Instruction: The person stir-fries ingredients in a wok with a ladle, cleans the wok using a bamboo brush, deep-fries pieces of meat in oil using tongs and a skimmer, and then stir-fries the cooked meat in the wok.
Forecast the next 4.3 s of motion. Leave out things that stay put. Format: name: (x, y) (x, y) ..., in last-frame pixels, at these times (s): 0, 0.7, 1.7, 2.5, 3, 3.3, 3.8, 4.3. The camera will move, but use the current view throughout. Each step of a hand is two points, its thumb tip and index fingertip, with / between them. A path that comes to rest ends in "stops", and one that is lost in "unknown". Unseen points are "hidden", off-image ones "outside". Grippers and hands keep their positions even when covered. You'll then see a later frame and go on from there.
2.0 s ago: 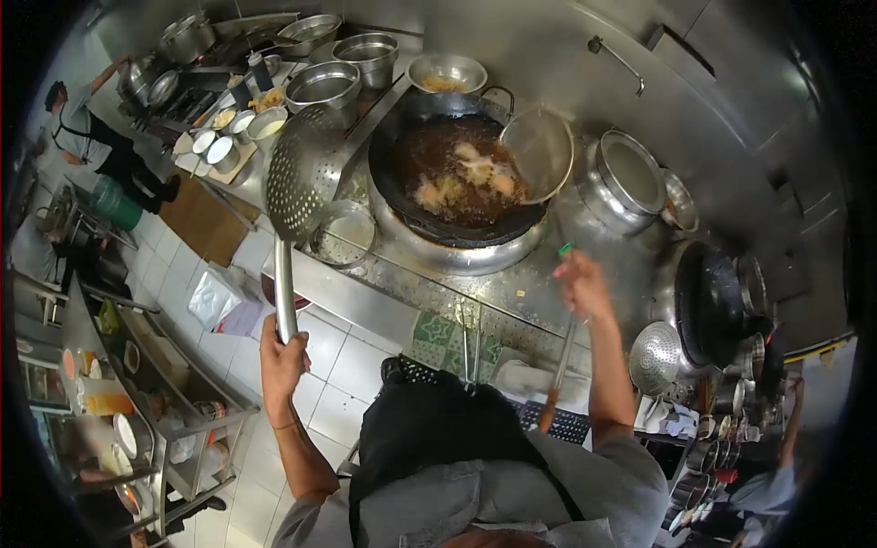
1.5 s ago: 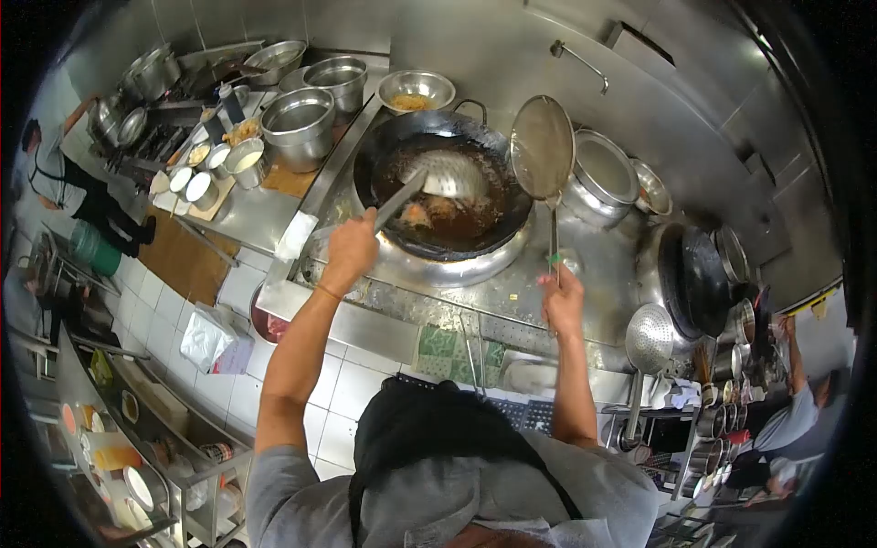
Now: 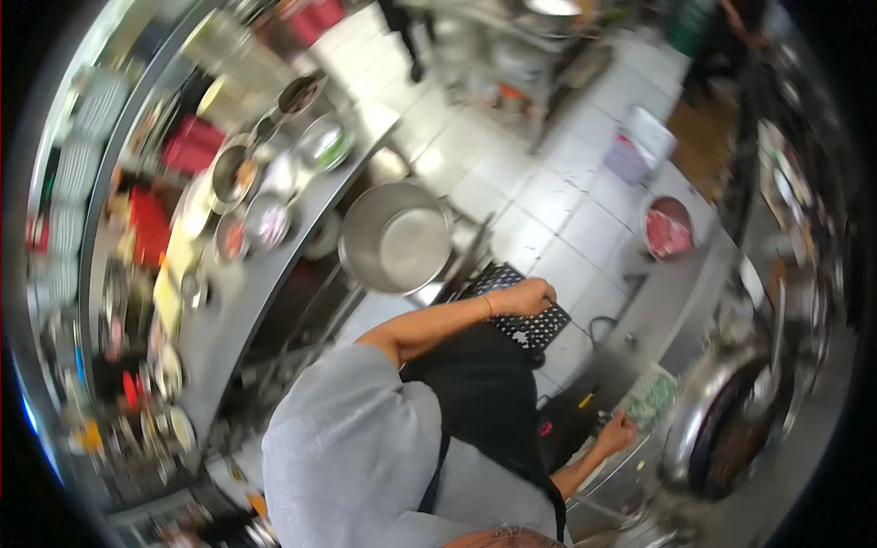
metal tongs: hidden hidden (643, 348) (753, 475) (756, 447) (753, 424) (742, 472) (758, 425)
small steel meat bowl: (232, 237) (225, 238) (599, 267) (738, 432) (785, 376) (788, 365) (767, 369) (788, 377)
raw meat slices: (233, 238) (229, 239) (597, 260) (737, 428) (786, 371) (788, 360) (764, 365) (787, 371)
left hand: (545, 301)/(554, 293) (236, 250)/(245, 250) (541, 247)/(539, 239) (706, 383)/(710, 377) (737, 355)/(738, 348) (743, 353)/(745, 347) (729, 349)/(730, 342) (747, 356)/(748, 349)
right hand: (622, 408)/(619, 422) (664, 385)/(658, 383) (655, 401)/(680, 382) (742, 499)/(741, 504) (755, 475)/(761, 475) (751, 454)/(761, 448) (738, 489)/(738, 494) (757, 455)/(765, 452)

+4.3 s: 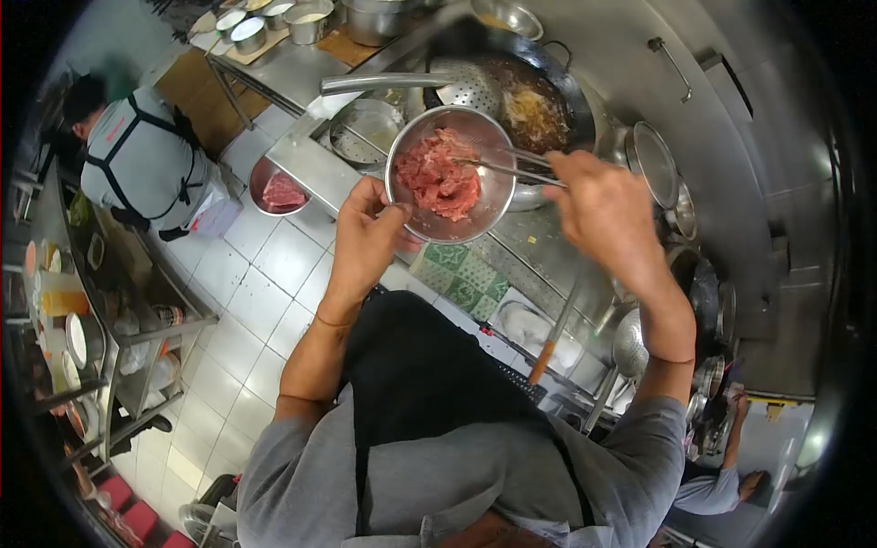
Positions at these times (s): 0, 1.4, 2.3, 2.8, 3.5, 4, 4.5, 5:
metal tongs: (518, 164) (530, 168) (504, 193) (578, 146) (546, 194) (559, 67) (446, 158) (583, 119)
small steel meat bowl: (451, 174) (438, 194) (448, 189) (417, 202) (422, 195) (398, 188) (437, 149) (412, 168)
raw meat slices: (440, 174) (430, 208) (437, 200) (411, 216) (416, 210) (393, 201) (424, 157) (408, 180)
left hand: (407, 203)/(397, 203) (401, 226)/(390, 227) (407, 219)/(395, 221) (387, 233)/(376, 232) (392, 230)/(380, 233) (365, 222)/(357, 220) (395, 178)/(385, 176) (378, 195)/(369, 193)
right hand: (568, 188)/(568, 167) (580, 199)/(578, 178) (558, 220)/(561, 197) (607, 164)/(614, 153) (600, 219)/(602, 197) (576, 82)/(590, 81) (498, 188)/(499, 160) (604, 140)/(613, 131)

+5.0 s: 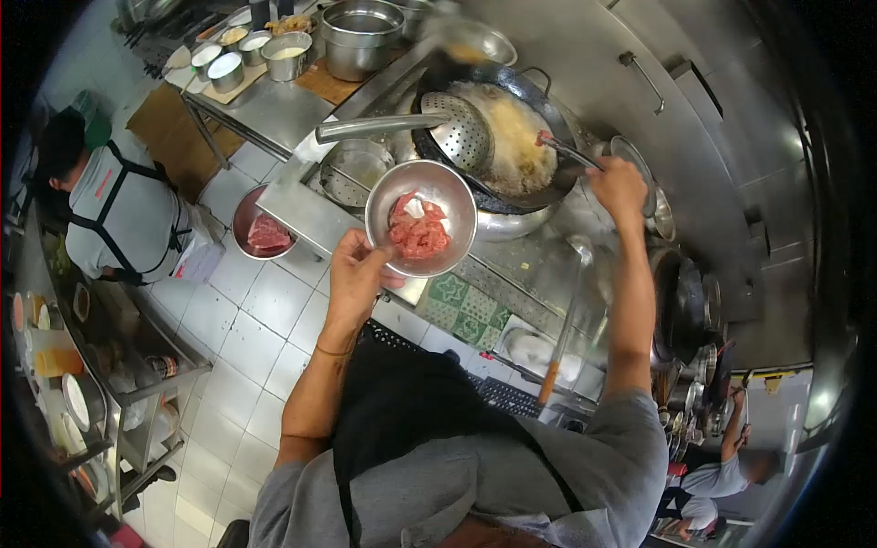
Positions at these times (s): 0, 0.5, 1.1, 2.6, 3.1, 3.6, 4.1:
metal tongs: (573, 152) (531, 180) (507, 219) (518, 202) (557, 99) (485, 216) (565, 139)
small steel meat bowl: (421, 218) (404, 214) (439, 213) (445, 204) (426, 202) (438, 193) (425, 199)
raw meat slices: (418, 230) (399, 225) (435, 220) (436, 222) (418, 226) (422, 205) (538, 129)
left hand: (390, 248)/(380, 246) (372, 247)/(362, 246) (398, 239)/(390, 236) (413, 233)/(404, 233) (395, 232)/(386, 232) (402, 226)/(391, 227) (396, 233)/(386, 232)
right hand: (594, 171)/(602, 161) (571, 203)/(575, 179) (544, 245)/(545, 226) (550, 222)/(548, 205) (575, 117)/(587, 115) (532, 239)/(530, 218) (583, 156)/(594, 151)

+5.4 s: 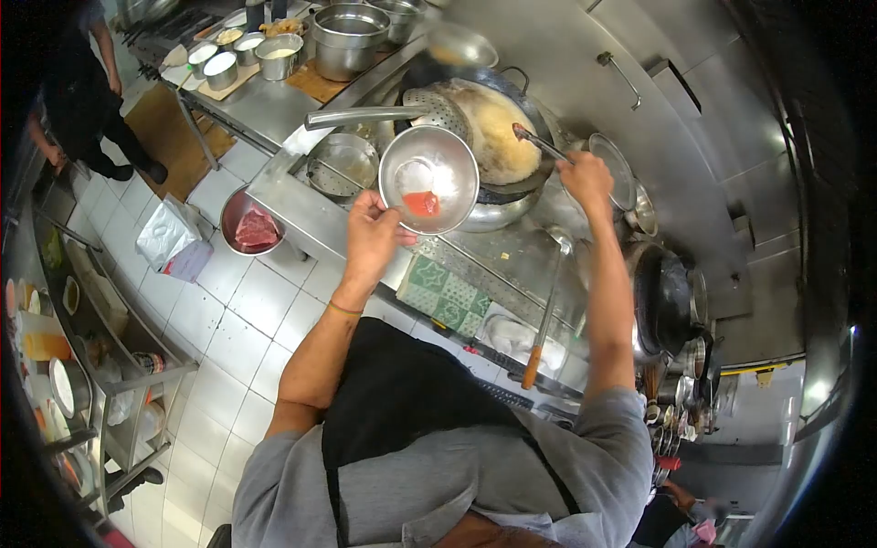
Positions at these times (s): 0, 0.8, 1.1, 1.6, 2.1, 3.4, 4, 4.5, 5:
metal tongs: (545, 147) (496, 180) (540, 134) hidden hidden (500, 304) (469, 308) stops
small steel meat bowl: (428, 179) (391, 158) (385, 165) (317, 302) (426, 431) outside hidden hidden hidden
raw meat slices: (521, 132) (453, 162) (518, 121) hidden hidden hidden hidden hidden hidden
left hand: (400, 208)/(392, 206) (371, 199)/(360, 204) (357, 213)/(345, 217) (294, 345)/(281, 349) (402, 451)/(395, 453) outside outside/(366, 547) (423, 337)/(423, 339) (447, 331)/(447, 335)
right hand: (564, 163)/(572, 157) (533, 203)/(534, 189) (561, 158)/(567, 158) (639, 217)/(643, 218) (620, 198)/(620, 196) (499, 335)/(507, 313) (469, 380)/(484, 342) (510, 416)/(503, 405) (531, 402)/(526, 389)

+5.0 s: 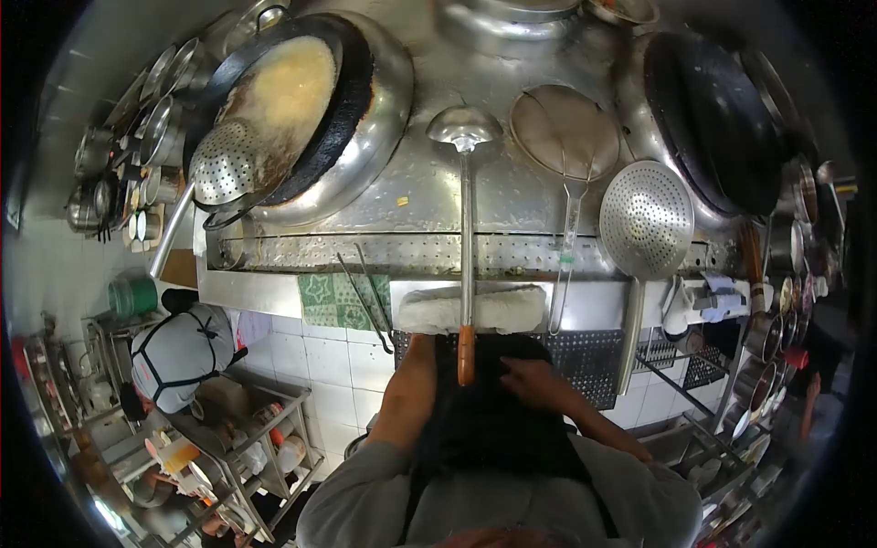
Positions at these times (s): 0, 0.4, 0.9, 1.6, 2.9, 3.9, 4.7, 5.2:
perforated steel skimmer: (226, 163) (226, 163) (226, 163) (226, 163) (133, 203) (180, 268) (208, 251) (203, 253)
mesh strainer with green-banded handle: (565, 133) (565, 133) (565, 134) outside (248, 131) (178, 148) outside (492, 114)
golden fried meat pieces: hidden hidden hidden hidden (243, 152) (204, 239) (231, 235) (216, 253)
left hand: (431, 292)/(436, 294) (438, 300)/(439, 301) (439, 299)/(438, 298) (372, 348)/(379, 351) (180, 315)/(181, 313) (223, 350)/(225, 357) (241, 321)/(247, 320) (232, 321)/(233, 330)
right hand: (506, 382)/(504, 360) (489, 369)/(491, 354) (551, 278)/(567, 267) (523, 229)/(523, 198) (283, 255)/(277, 239) (259, 301)/(245, 281) (400, 262)/(402, 224) (487, 284)/(506, 268)

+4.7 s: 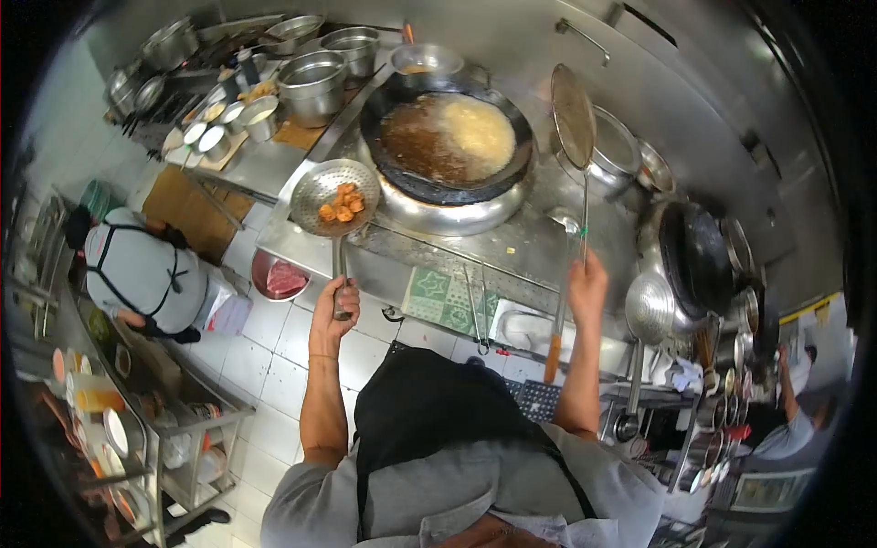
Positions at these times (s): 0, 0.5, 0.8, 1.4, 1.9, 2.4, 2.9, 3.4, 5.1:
perforated steel skimmer: (336, 199) (338, 196) (320, 137) (704, 216) (712, 222) (566, 49) (309, 175) (339, 194) hidden
mesh strainer with green-banded handle: (573, 118) (579, 220) (581, 220) (581, 220) (581, 220) (581, 220) (581, 220) (581, 220) hidden
golden fried meat pieces: (341, 204) (341, 205) (337, 149) (683, 215) (693, 259) (697, 273) stops
left hand: (341, 278)/(348, 281) (332, 273)/(326, 282) (317, 256)/(319, 267) (680, 249)/(684, 264) (692, 270)/(690, 267) (570, 195)/(562, 179) (326, 271)/(325, 274) (333, 304)/(361, 310) (583, 406)/(578, 407)
right hand: (577, 263)/(581, 244) (574, 313)/(584, 307) (588, 327)/(596, 323) (592, 387)/(594, 380) (591, 410)/(591, 408) (560, 387)/(559, 381) (531, 382)/(532, 382) (513, 436)/(514, 436) (596, 525)/(594, 524)

